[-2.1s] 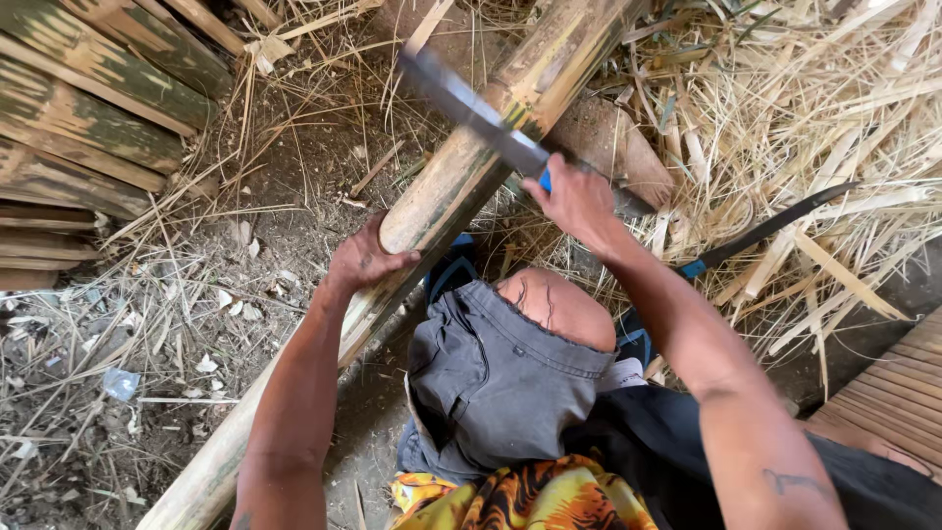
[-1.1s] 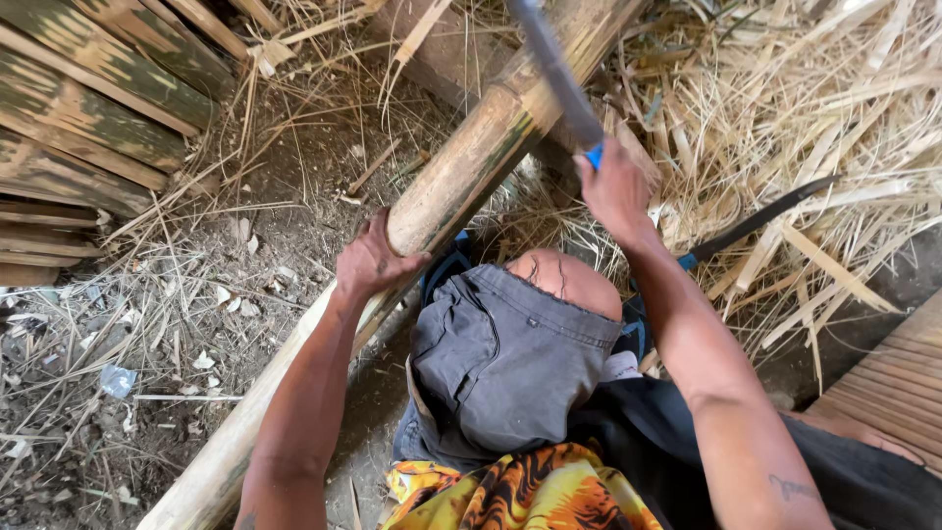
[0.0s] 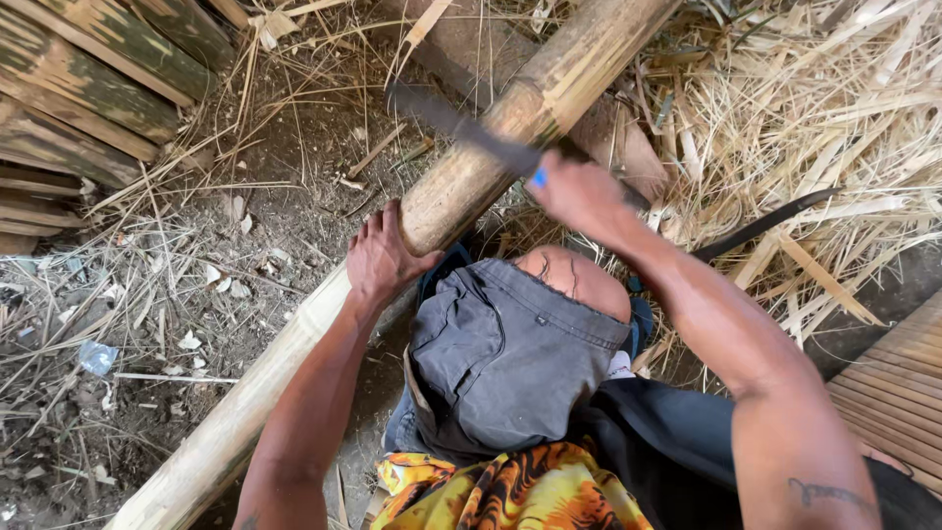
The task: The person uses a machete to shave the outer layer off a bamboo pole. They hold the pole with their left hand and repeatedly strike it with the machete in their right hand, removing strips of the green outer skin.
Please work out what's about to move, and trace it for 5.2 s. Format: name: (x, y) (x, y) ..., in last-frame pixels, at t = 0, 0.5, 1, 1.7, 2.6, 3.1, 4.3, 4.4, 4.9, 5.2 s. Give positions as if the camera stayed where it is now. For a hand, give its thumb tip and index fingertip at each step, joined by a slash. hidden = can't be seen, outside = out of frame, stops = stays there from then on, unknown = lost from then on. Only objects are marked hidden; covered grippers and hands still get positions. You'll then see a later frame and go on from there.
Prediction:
long bamboo pole: (418, 224) (417, 224) (422, 226) (403, 218) (410, 222) (409, 221) (404, 216) stops
broad machete with blue handle: (495, 146) (486, 184) (698, 51) (507, 101) (524, 87) (547, 74) (647, 55) (611, 70) (555, 81) (614, 92)
left hand: (440, 256)/(389, 202) (439, 254)/(388, 197) (445, 258)/(391, 203) (399, 192)/(375, 197) (429, 246)/(377, 185) (431, 254)/(378, 189) (423, 241)/(374, 178) (418, 244)/(368, 184) (417, 242)/(377, 179) (414, 244)/(370, 185)
right hand: (541, 189)/(560, 177) (545, 197)/(561, 186) (659, 105)/(686, 107) (506, 163)/(534, 158) (540, 144)/(567, 147) (558, 133)/(592, 132) (629, 98)/(658, 103) (608, 126)/(628, 134) (560, 130)/(590, 130) (597, 145)/(621, 149)

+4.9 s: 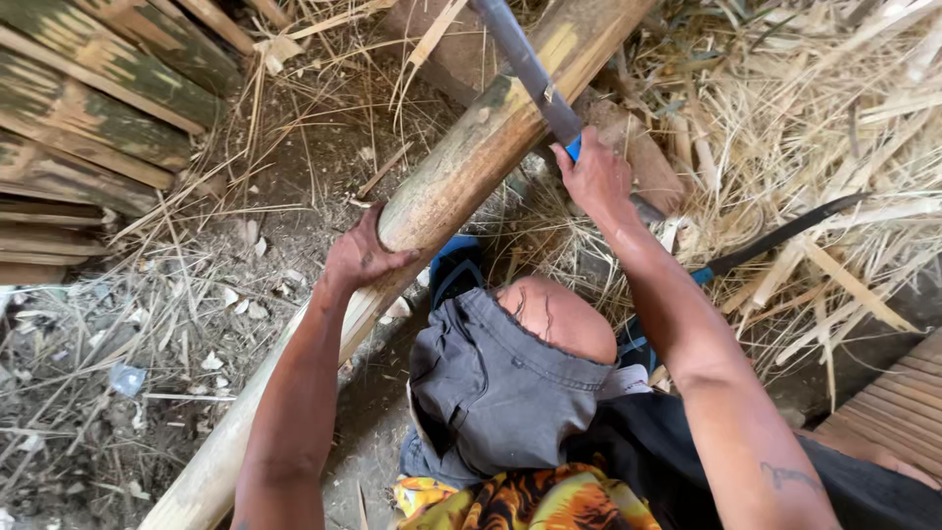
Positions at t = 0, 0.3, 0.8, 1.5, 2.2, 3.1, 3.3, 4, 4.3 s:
long bamboo pole: (402, 231) (397, 233) (405, 241) (406, 243) (411, 244) (414, 244) (416, 247) (377, 237) (367, 233)
broad machete with blue handle: (543, 94) (604, 101) (499, 134) (599, 88) (479, 179) (496, 163) (630, 76) (586, 79) (576, 70)
left hand: (417, 258)/(377, 198) (413, 259)/(370, 205) (419, 270)/(382, 212) (424, 270)/(381, 217) (431, 268)/(384, 216) (433, 272)/(386, 218) (436, 274)/(388, 220) (479, 185)/(424, 122) (503, 150)/(448, 83)
right hand: (551, 142)/(582, 140) (590, 154)/(614, 156) (527, 192)/(551, 184) (602, 143)/(619, 136) (534, 214)/(546, 199) (557, 194)/(570, 181) (637, 137)/(654, 136) (603, 151)/(620, 140) (600, 146)/(617, 135)

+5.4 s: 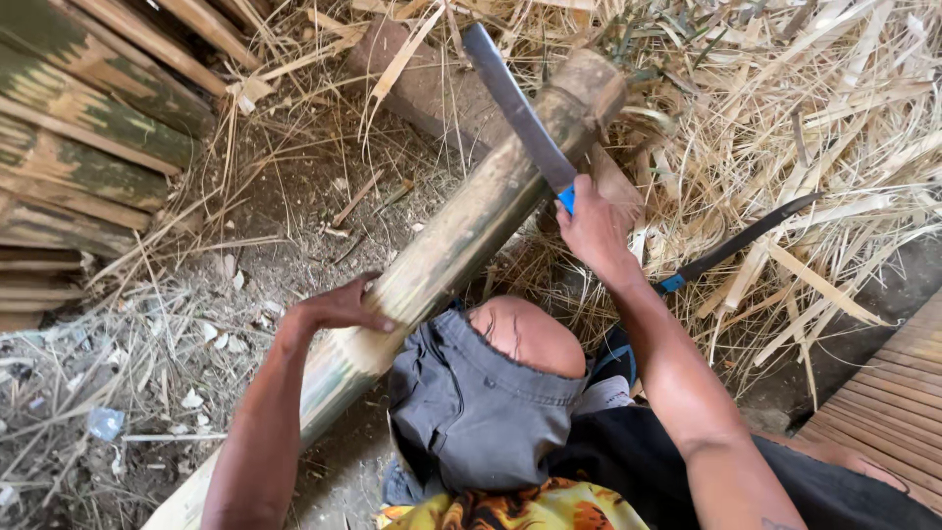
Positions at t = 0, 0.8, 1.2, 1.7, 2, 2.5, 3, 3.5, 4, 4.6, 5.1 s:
long bamboo pole: (375, 331) (367, 313) (366, 309) (370, 301) (385, 302) (388, 301) (384, 309) (384, 309) (387, 313) (386, 315) (396, 314)
broad machete with blue handle: (536, 138) (465, 179) (477, 153) (455, 222) (550, 97) (475, 199) (553, 104) (626, 90) (527, 117) (470, 223) (563, 127)
left hand: (395, 331)/(380, 270) (427, 297)/(378, 229) (422, 295)/(376, 229) (430, 289)/(378, 224) (446, 271)/(405, 207) (434, 282)/(408, 221) (432, 280)/(399, 220) (442, 286)/(400, 225) (453, 281)/(403, 219) (453, 278)/(407, 217) (436, 269)/(414, 230)
right hand: (560, 204)/(580, 191) (514, 221)/(526, 207) (536, 200)/(541, 186) (528, 214)/(541, 216) (585, 159)/(602, 149) (546, 208)/(552, 203) (593, 164)/(598, 156) (634, 153)/(647, 141) (583, 180)/(585, 173) (556, 212)/(554, 210) (596, 199)/(607, 185)

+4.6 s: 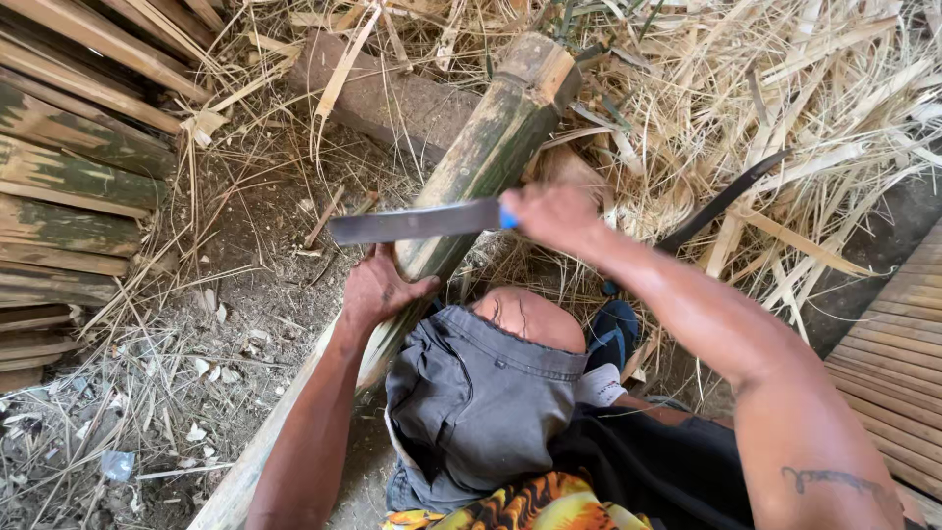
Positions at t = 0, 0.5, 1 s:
long bamboo pole: (377, 324) (387, 322) (387, 308)
broad machete with blue handle: (449, 221) (528, 113) (481, 125)
left hand: (439, 277)/(385, 222) (421, 271)/(394, 235) (424, 282)/(382, 237)
right hand: (533, 199)/(531, 197) (571, 180)/(580, 165) (527, 187)/(542, 168)

